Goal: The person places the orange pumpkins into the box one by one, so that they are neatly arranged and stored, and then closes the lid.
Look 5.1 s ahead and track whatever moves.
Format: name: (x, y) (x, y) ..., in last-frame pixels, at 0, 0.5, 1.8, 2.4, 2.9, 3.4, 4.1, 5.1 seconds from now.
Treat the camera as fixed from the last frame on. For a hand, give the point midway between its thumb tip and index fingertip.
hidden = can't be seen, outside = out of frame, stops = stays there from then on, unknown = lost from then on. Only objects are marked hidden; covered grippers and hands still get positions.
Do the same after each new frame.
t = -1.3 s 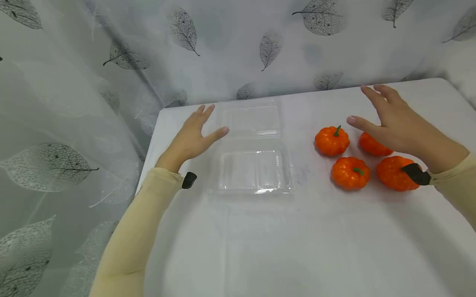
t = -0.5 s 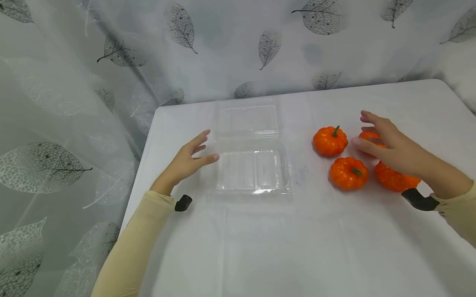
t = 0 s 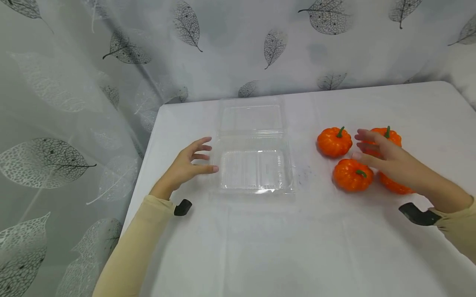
small orange pumpkin: (353, 175) (353, 175) (339, 179) (309, 170) (263, 150) (244, 149) (250, 163) (255, 165)
left hand: (216, 153) (217, 163) (215, 167) stops
right hand: (358, 142) (352, 166) (341, 179) (314, 170) (270, 150) (252, 150) (256, 161) (267, 160)

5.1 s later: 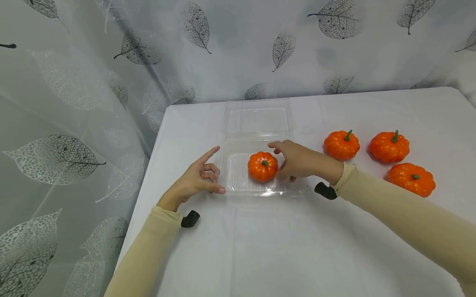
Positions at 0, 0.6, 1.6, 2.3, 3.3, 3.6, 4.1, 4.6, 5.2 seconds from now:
small orange pumpkin: (263, 167) (260, 166) (240, 159) stops
right hand: (275, 162) (274, 169) (254, 164) (288, 129) (356, 111) (354, 121) (348, 132) (344, 140) (340, 143)

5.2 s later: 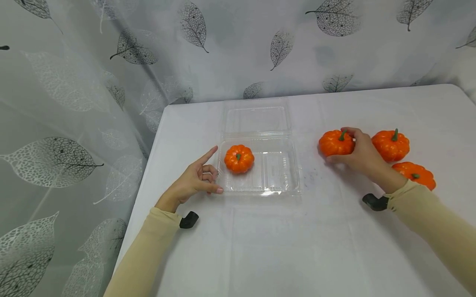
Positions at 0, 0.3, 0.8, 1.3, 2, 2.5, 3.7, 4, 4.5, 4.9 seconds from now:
small orange pumpkin: (336, 144) (330, 146) (316, 146) (303, 146) (289, 136) (279, 145) (275, 158) stops
right hand: (338, 142) (332, 143) (319, 145) (311, 146) (297, 135) (287, 146) (282, 158) stops

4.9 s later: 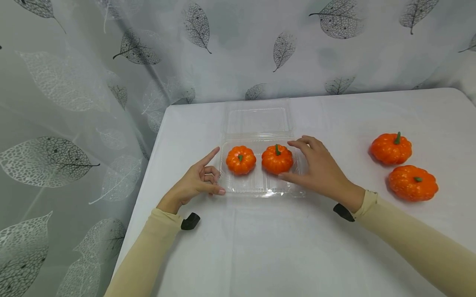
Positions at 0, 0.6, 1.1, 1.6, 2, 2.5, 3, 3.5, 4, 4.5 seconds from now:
small orange pumpkin: (414, 183) (414, 183) (414, 183) (414, 183) (414, 183) (414, 183) (414, 183) (412, 178) (395, 177) (374, 178)
right hand: (287, 161) (333, 162) (398, 153) (422, 156) (427, 165) (422, 174) (418, 177) (414, 180) (396, 180) (377, 177)

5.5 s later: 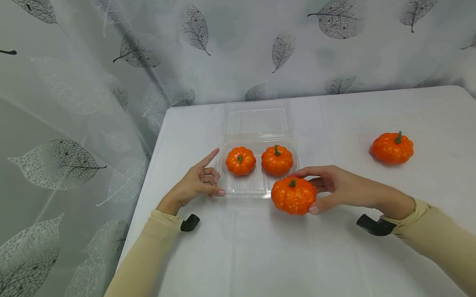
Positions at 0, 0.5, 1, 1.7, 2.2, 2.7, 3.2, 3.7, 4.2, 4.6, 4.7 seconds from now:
small orange pumpkin: (294, 196) (262, 181) (249, 175) (244, 181) (241, 182) stops
right hand: (300, 192) (271, 176) (260, 171) (254, 178) (251, 180) (256, 182) (253, 183) (254, 181) (278, 177) (336, 157) (353, 150)

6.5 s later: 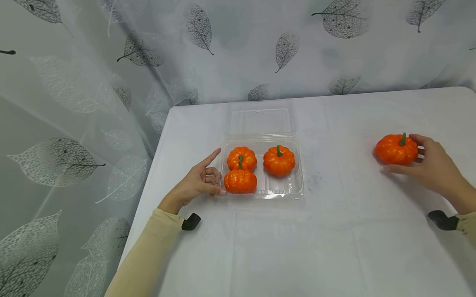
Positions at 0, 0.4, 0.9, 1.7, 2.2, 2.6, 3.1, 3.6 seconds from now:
small orange pumpkin: (397, 150) (390, 152) (361, 161) (315, 182) (297, 174) (288, 174) (283, 177) (281, 182)
right hand: (403, 150) (396, 150) (366, 158) (325, 177) (310, 173) (302, 171) (296, 174) (292, 179)

